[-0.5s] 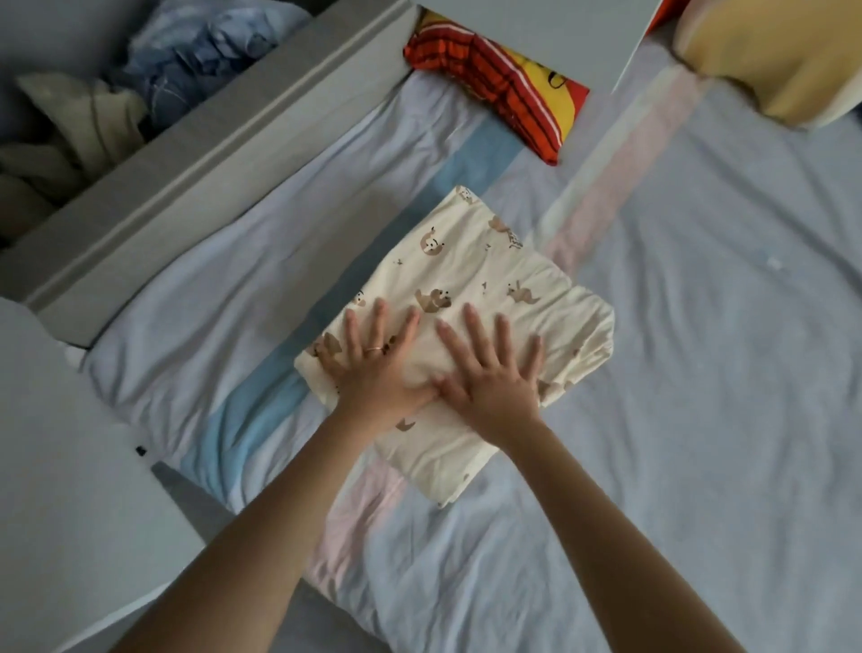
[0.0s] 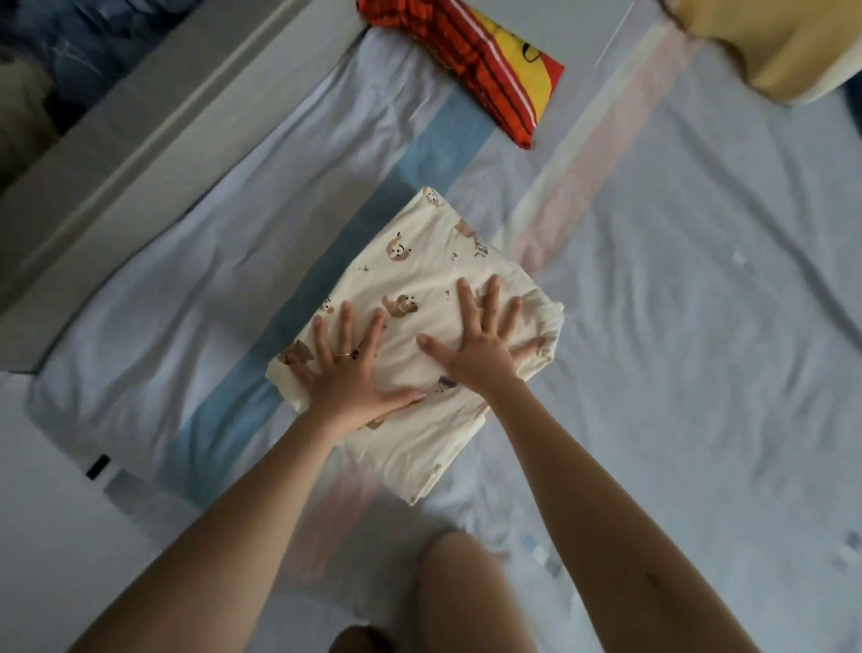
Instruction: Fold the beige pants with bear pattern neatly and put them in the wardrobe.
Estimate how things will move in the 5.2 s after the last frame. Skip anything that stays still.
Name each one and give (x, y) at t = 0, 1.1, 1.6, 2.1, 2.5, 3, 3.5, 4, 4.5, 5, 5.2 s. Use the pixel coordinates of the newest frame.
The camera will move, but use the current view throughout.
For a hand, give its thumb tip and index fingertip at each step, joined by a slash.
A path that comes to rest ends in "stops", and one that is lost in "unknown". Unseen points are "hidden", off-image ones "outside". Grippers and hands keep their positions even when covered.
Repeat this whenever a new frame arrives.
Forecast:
stack of folded clothes topped with beige bear-pattern pants: (415, 337) (449, 425) hidden hidden hidden hidden hidden hidden hidden hidden hidden
left hand: (424, 393)/(378, 308) (412, 394)/(390, 390) unknown
right hand: (416, 336)/(464, 279) (559, 388)/(536, 413) unknown

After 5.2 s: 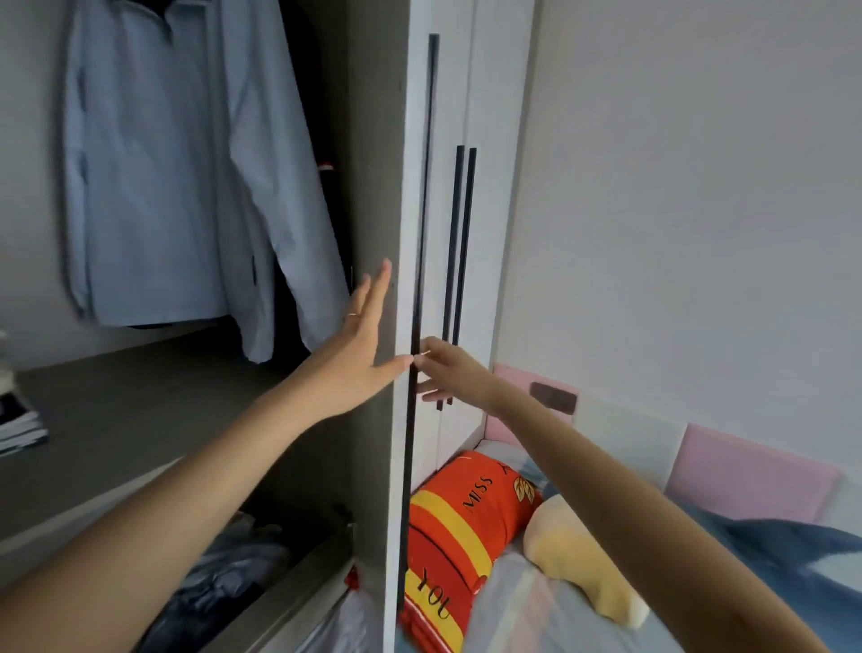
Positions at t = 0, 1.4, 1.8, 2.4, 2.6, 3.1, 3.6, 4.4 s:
light gray wardrobe door with black handle: (393, 289) (298, 250) (272, 307) stops
left hand: (413, 356)/(392, 261) (145, 344)/(105, 275) outside unknown
right hand: (419, 356)/(416, 364) (175, 351)/(178, 363) outside unknown

